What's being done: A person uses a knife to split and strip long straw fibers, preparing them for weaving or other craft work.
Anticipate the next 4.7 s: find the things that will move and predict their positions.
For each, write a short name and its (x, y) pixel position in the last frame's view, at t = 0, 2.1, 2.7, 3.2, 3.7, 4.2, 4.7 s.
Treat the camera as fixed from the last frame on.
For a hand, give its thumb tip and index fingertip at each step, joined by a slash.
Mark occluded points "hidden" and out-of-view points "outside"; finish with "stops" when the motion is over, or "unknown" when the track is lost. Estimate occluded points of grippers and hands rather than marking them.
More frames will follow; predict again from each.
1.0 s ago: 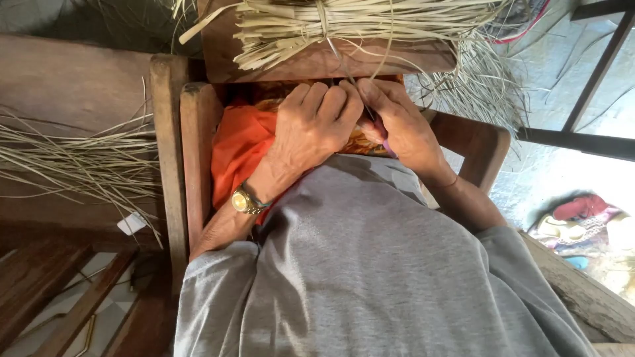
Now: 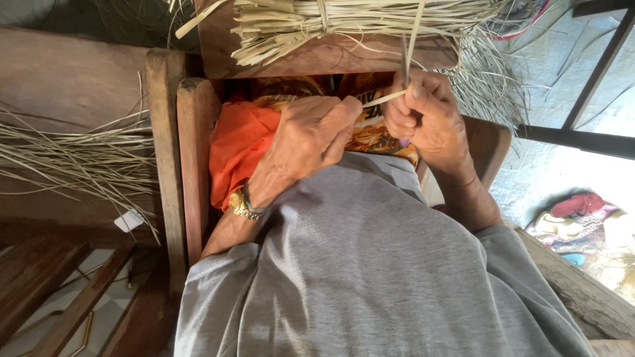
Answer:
knife with purple handle: (405, 87) (398, 87) (383, 99) (435, 78) (497, 42) (558, 36) (408, 50)
long pale straw strip: (399, 94) (398, 71) (389, 96) (400, 98) (369, 65) (153, 11) hidden
left hand: (352, 110)/(355, 119) (357, 114)/(364, 106) (383, 105)/(391, 115) (356, 113)/(368, 118) (229, 115)/(230, 106) outside outside
right hand: (412, 89)/(407, 113) (403, 100)/(409, 107) (385, 101)/(390, 121) (439, 78)/(431, 106) (524, 29)/(493, 62) (599, 15)/(562, 52) (410, 14)/(392, 32)

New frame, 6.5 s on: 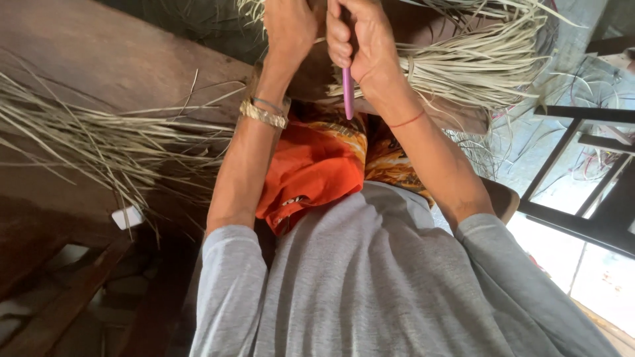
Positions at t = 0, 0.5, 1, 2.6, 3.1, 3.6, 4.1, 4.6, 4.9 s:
knife with purple handle: (345, 45) (344, 84) (386, 178) (439, 158) (463, 159) (458, 159) (517, 145) (548, 143) (524, 141)
long pale straw strip: (335, 47) (335, 47) (335, 47) (335, 47) (335, 47) (357, 53) (439, 121) (507, 157) (506, 149)
right hand: outside/(336, 12) (312, 53)/(317, 68) (361, 196)/(371, 168) (422, 155)/(418, 163) (447, 154)/(440, 163) (442, 152)/(435, 162) (501, 142)/(486, 134) (551, 135)/(531, 134) (506, 137)/(482, 142)

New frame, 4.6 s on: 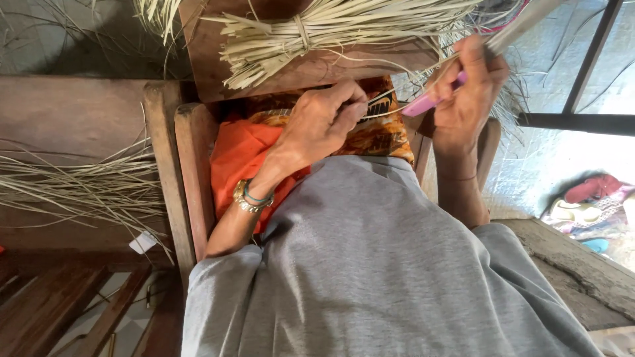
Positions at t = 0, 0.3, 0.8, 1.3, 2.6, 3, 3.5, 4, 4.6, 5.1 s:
knife with purple handle: (478, 56) (437, 66) (422, 75) (404, 80) (393, 82) (396, 77) (462, 61) (606, 65) (412, 82) (373, 81)
long pale straw strip: (389, 99) (389, 88) (387, 82) (378, 81) (371, 89) (369, 84) (377, 89) (336, 72) (344, 76) (357, 85)
left hand: (358, 106)/(358, 112) (362, 106)/(365, 114) (352, 108)/(361, 116) (353, 110)/(361, 117) (353, 103)/(359, 118) (362, 107)/(369, 109) (341, 96)/(351, 108) (311, 96)/(322, 103) (324, 98)/(335, 106) (342, 97)/(349, 112)
right hand: (476, 45)/(456, 52) (416, 69)/(392, 83) (398, 83)/(393, 90) (379, 86)/(383, 99) (369, 98)/(364, 87) (373, 93)/(370, 91) (435, 67)/(435, 81) (582, 89)/(595, 43) (401, 94)/(412, 103) (364, 96)/(369, 95)

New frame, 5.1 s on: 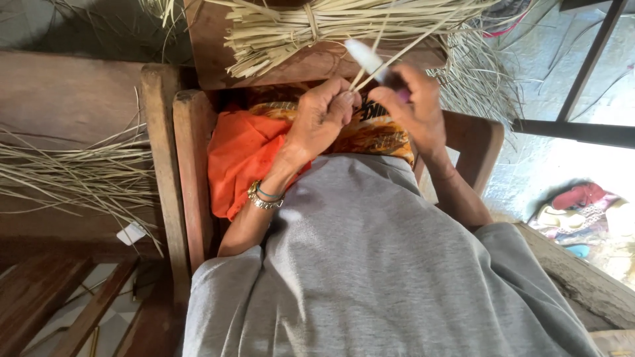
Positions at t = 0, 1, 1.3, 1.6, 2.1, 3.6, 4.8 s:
knife with purple handle: (383, 75) (388, 104) (432, 90) (513, 72) (438, 56) (437, 57) (457, 85)
long pale straw strip: (369, 77) (375, 129) (375, 118) (366, 93) (416, 54) (386, 80) (424, 86)
left hand: (351, 90)/(357, 106) (361, 129)/(360, 148) (320, 125)/(321, 140) (226, 108)/(227, 104) (388, 73)/(395, 50) (344, 93)/(343, 111) (429, 73)/(429, 71)
right hand: (374, 90)/(378, 90) (386, 120)/(391, 142) (448, 95)/(432, 127) (535, 70)/(504, 111) (452, 57)/(430, 87) (443, 58)/(433, 84) (424, 85)/(426, 106)

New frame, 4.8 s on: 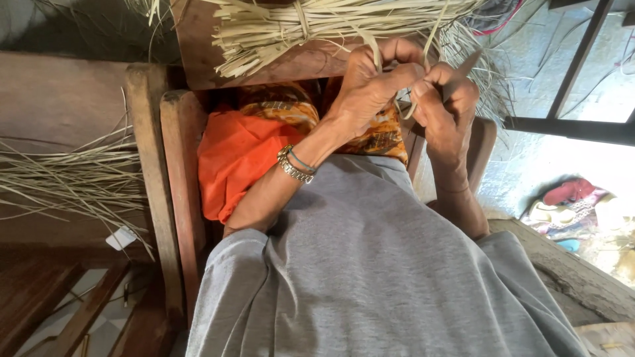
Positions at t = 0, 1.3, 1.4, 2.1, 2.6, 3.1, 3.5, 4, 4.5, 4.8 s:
knife with purple handle: (450, 83) (458, 109) (461, 98) (449, 89) (448, 95) (440, 87) (423, 88) (437, 74) (421, 82) (427, 81)
long pale straw strip: (417, 84) (431, 94) (436, 80) (415, 85) (420, 82) (409, 72) (399, 74) (401, 76) (399, 72) (395, 79)
right hand: (417, 83)/(420, 105) (424, 109)/(426, 128) (427, 99)/(434, 119) (417, 92)/(421, 109) (417, 95)/(425, 115) (426, 72)/(422, 73) (410, 80)/(418, 82) (416, 75)/(408, 79) (410, 72)/(415, 80) (404, 74)/(399, 78)

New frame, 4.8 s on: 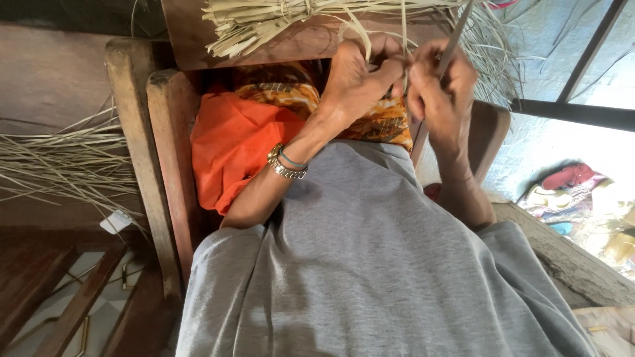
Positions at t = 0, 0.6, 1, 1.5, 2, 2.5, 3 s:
knife with purple handle: (442, 67) (439, 79) (439, 90) (452, 62) (429, 94) (445, 53) (422, 118)
long pale straw strip: (406, 65) (403, 69) (404, 68) (403, 75) (398, 72) (401, 84) (394, 90)
left hand: (400, 64)/(402, 77) (400, 54)/(408, 58) (403, 30)/(397, 43) (407, 35)/(410, 45) (403, 20)/(402, 31) (411, 37)/(413, 40) (411, 15)/(406, 23)
right hand: (416, 59)/(410, 63) (404, 80)/(406, 90) (404, 91)/(407, 106) (427, 65)/(408, 78) (398, 96)/(396, 107) (415, 50)/(413, 62) (397, 108)/(397, 121)

